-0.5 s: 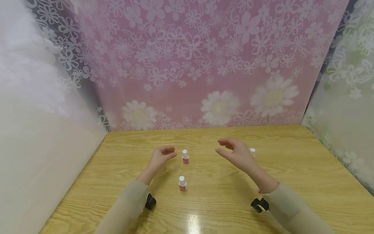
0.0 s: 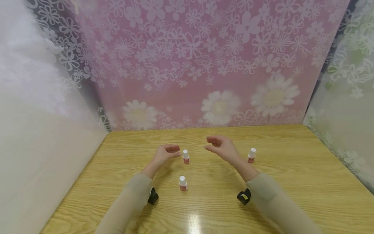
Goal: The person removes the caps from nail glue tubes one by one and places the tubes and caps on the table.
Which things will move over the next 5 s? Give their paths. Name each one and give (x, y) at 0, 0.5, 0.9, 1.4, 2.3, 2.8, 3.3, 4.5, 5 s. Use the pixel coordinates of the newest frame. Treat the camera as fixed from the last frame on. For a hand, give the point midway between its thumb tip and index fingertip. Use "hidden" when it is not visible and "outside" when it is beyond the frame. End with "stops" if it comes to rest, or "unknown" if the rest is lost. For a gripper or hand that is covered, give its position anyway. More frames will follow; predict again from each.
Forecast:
left hand: (184, 150) (188, 151) (189, 154) (192, 157) stops
right hand: (209, 142) (197, 146) (191, 149) (189, 152) stops

